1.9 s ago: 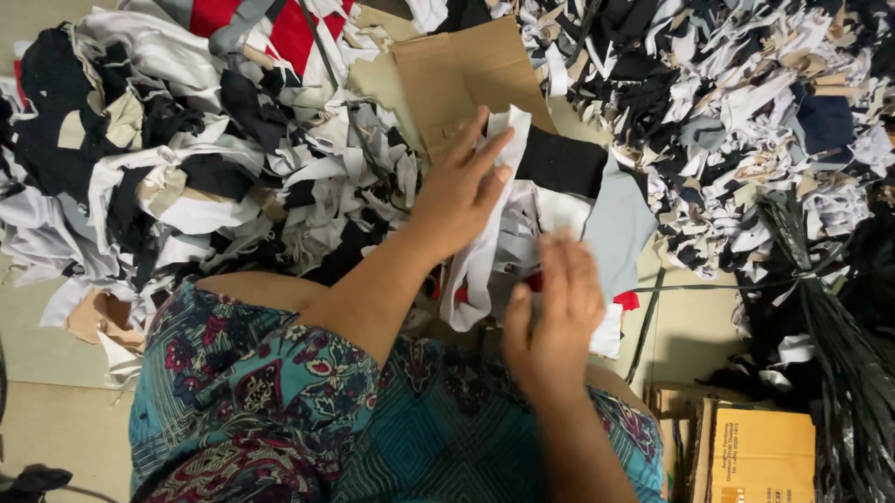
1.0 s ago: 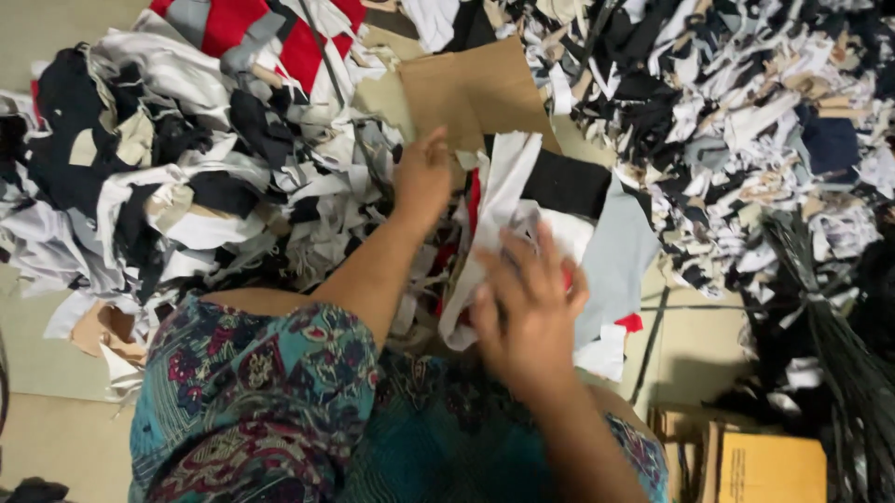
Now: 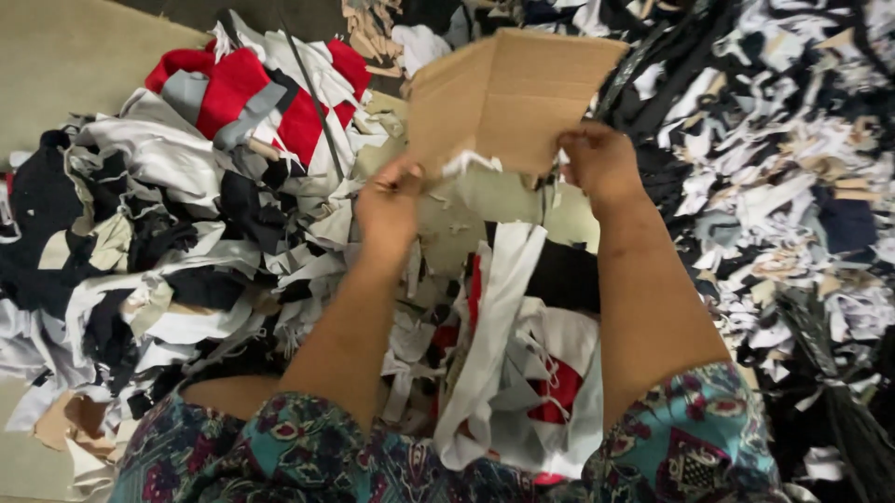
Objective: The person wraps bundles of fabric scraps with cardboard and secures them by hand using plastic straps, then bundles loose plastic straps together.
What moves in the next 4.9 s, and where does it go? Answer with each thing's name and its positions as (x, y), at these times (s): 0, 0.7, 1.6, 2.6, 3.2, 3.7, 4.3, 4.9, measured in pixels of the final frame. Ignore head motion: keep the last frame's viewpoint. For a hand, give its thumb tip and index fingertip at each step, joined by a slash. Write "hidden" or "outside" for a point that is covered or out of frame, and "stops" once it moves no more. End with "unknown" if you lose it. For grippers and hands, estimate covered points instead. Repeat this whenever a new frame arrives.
printed cardboard sheet: (503, 101) (595, 404) (577, 377) (598, 404) (573, 391) (556, 371) (558, 373) (566, 387)
black plastic strap: (708, 422) (708, 422) (708, 422) (693, 369) (599, 320) (513, 326) (544, 357) (606, 368)
left hand: (419, 172)/(425, 170) (516, 363)/(512, 262) (579, 382)/(576, 320) (590, 412)/(601, 348) (531, 343)/(551, 328) (437, 251)/(436, 259) (537, 315)/(529, 315) (566, 347)/(574, 326)
right hand: (569, 137)/(561, 137) (669, 385)/(700, 351) (564, 371)/(576, 322) (632, 336)/(619, 341) (572, 338)/(572, 305) (550, 337)/(555, 309) (573, 334)/(565, 309) (585, 364)/(574, 310)

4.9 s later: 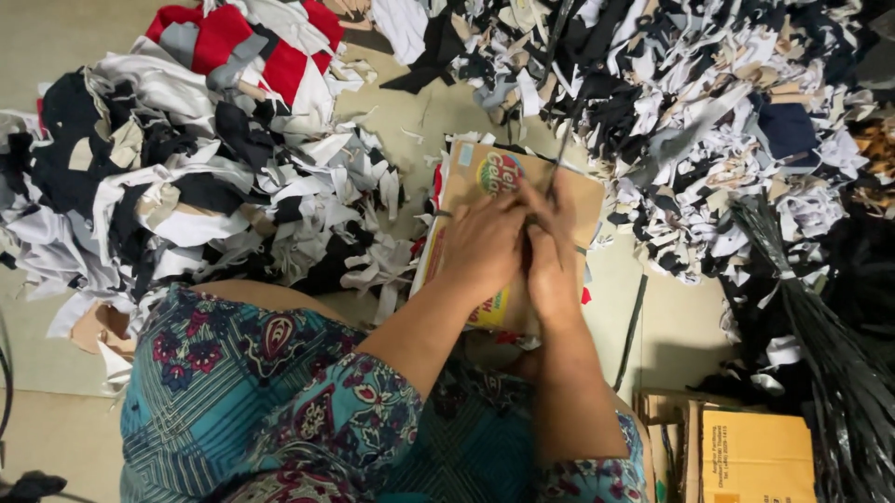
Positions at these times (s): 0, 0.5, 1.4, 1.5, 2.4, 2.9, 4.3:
black plastic strap: (538, 203) (527, 223) (528, 230) (531, 232) (523, 228) (536, 226) (523, 240)
left hand: (525, 231)/(532, 214) (543, 210)/(544, 221) (532, 211)/(540, 217) (533, 219)/(542, 230) (542, 219)/(546, 217) (544, 218)/(556, 214) (540, 232)/(542, 230)
right hand: (535, 228)/(521, 181) (534, 246)/(532, 237) (531, 246)/(541, 228) (536, 246)/(544, 229) (533, 243)/(546, 231) (548, 232)/(560, 218) (548, 210)/(558, 212)

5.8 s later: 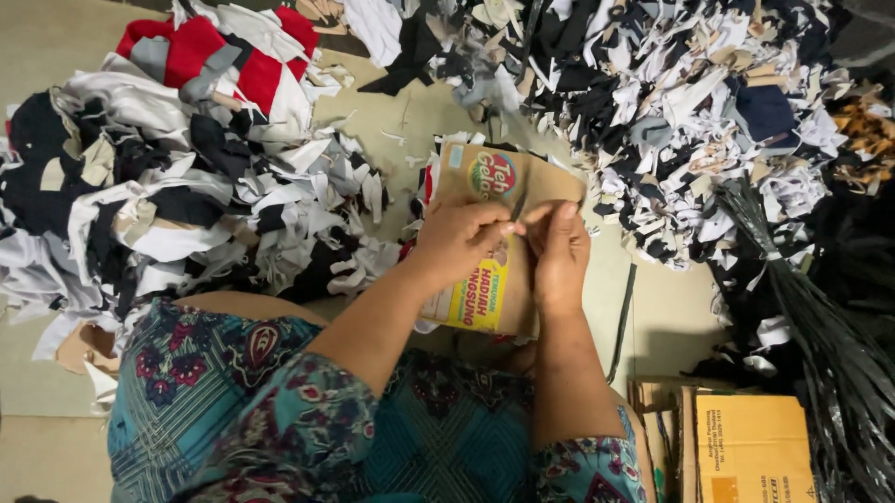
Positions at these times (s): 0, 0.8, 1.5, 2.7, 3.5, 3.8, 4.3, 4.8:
black plastic strap: (517, 217) (519, 208) (536, 231) (509, 219) (509, 221) (516, 230) (516, 238) (509, 232)
left hand: (512, 227)/(511, 224) (487, 214)/(489, 211) (510, 232)/(506, 235) (510, 218)/(498, 235) (500, 236)/(499, 227) (502, 237)/(501, 229) (500, 247)/(497, 241) (496, 237)/(487, 231)
right hand: (576, 203)/(528, 211) (534, 217)/(523, 232) (582, 207)/(544, 165) (513, 232)/(518, 228) (513, 239)/(515, 231) (517, 242)/(513, 235) (527, 243)/(524, 239) (539, 235)/(541, 234)

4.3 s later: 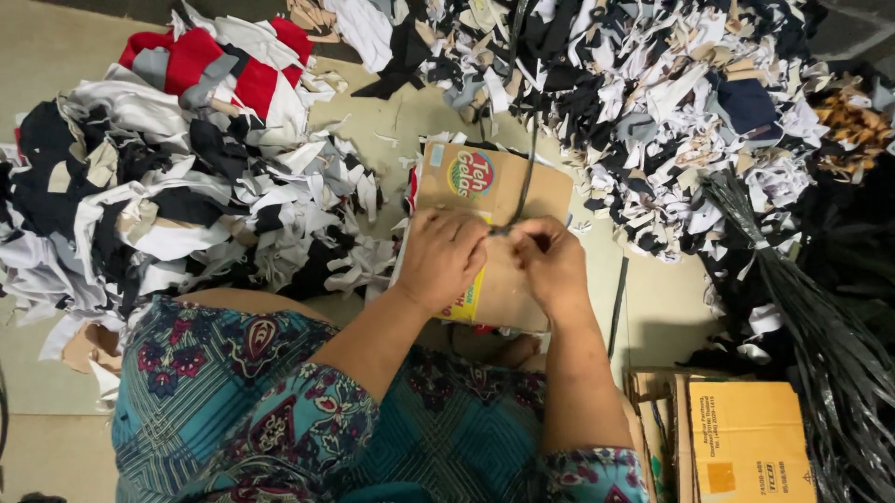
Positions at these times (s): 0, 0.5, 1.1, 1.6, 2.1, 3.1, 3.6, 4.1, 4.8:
printed cardboard sheet: (492, 238) (485, 234) (485, 234) (485, 234) (478, 232) (475, 230) (492, 233) (471, 241) (485, 239)
black plastic strap: (503, 229) (496, 223) (492, 229) (489, 226) stops
black plastic strap: (452, 338) (452, 338) (452, 338) (452, 338) (452, 338) (524, 354) (486, 132) (485, 149) (514, 159)
left hand: (487, 238)/(484, 233) (483, 228)/(475, 223) (462, 241)/(456, 230) (452, 229)/(456, 221) (388, 310)/(382, 323) (515, 354)/(526, 338) (490, 125)/(484, 131) (473, 149)/(467, 162) (513, 117)/(506, 127)
right hand: (516, 236)/(513, 232) (526, 227)/(528, 226) (524, 230)/(527, 229) (532, 236)/(535, 233) (476, 243)/(475, 211) (479, 236)/(473, 206) (516, 143)/(510, 146) (478, 141)/(491, 150) (482, 169)/(478, 190)

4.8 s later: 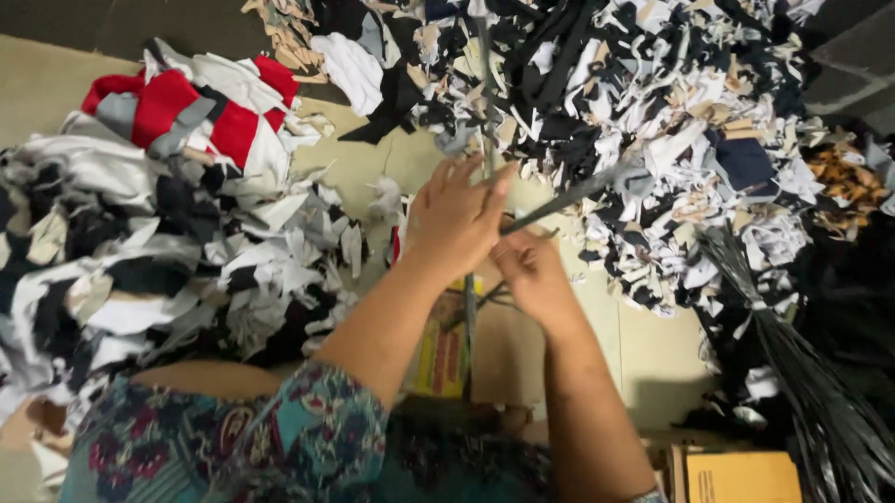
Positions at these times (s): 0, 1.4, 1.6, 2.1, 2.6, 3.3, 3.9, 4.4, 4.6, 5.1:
printed cardboard sheet: (478, 310) (457, 315) (456, 320) (457, 320) (452, 330) (451, 320) (448, 330) (454, 320) (450, 330) (458, 322)
stack of fabric scraps: (399, 240) (439, 410) (440, 414) (437, 411) (436, 418) (442, 416) (433, 423) (433, 413) (428, 428) (430, 410)
black plastic strap: (510, 224) (468, 297) (451, 289) (453, 290) (504, 334) (504, 315) (502, 313) (491, 319) (464, 283) (477, 313)
left hand: (511, 189)/(503, 190) (469, 301)/(464, 292) (471, 324)/(465, 332) (468, 295)/(460, 319) (406, 318)/(417, 270) (498, 307)/(498, 299) (492, 299)/(489, 300) (495, 298)/(508, 295) (497, 343)/(508, 325) (421, 315)/(413, 320)
right hand: (476, 236)/(472, 258) (487, 312)/(475, 292) (458, 308)/(437, 272) (456, 301)/(456, 275) (404, 330)/(393, 324) (542, 345)/(552, 327) (524, 325)/(527, 301) (495, 336)/(495, 342) (509, 303)/(497, 300) (545, 285)/(532, 286)

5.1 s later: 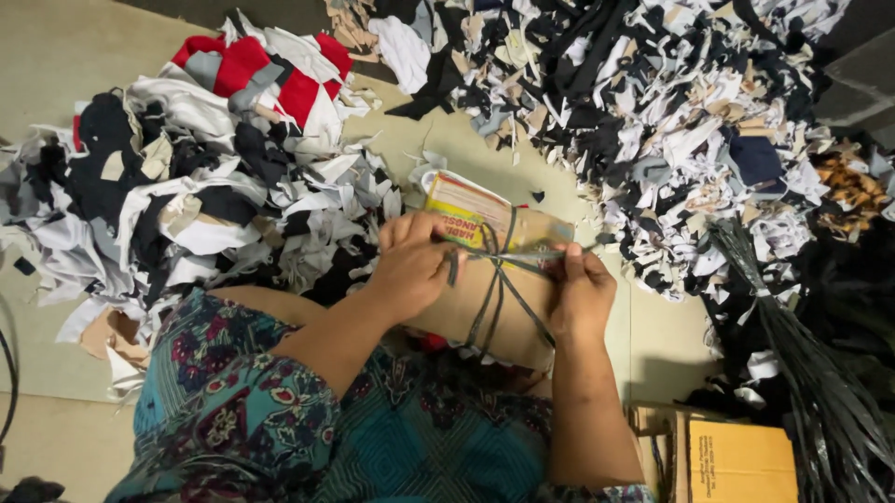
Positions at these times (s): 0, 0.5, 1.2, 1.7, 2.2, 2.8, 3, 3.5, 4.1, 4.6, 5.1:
black plastic strap: (510, 258) (502, 226) (530, 255) (535, 245) (527, 236) (509, 243) (524, 241) (516, 240) (506, 251) (510, 250) (506, 264)
left hand: (458, 260)/(450, 266) (517, 231)/(499, 236) (514, 261)/(512, 262) (512, 253)/(508, 262) (514, 246)/(500, 248) (508, 259)/(504, 261) (512, 250)/(498, 258) (499, 268)/(505, 223) (499, 262)/(505, 242) (497, 270)/(500, 265) (488, 284)/(475, 278)
right hand: (572, 242)/(559, 243) (502, 242)/(500, 240) (568, 230)/(534, 233) (557, 243)/(541, 258) (588, 242)/(548, 252) (527, 241)/(512, 232) (532, 258)/(528, 253) (518, 253)/(524, 250) (507, 266)/(511, 253) (511, 268)/(506, 263) (531, 268)/(528, 262)

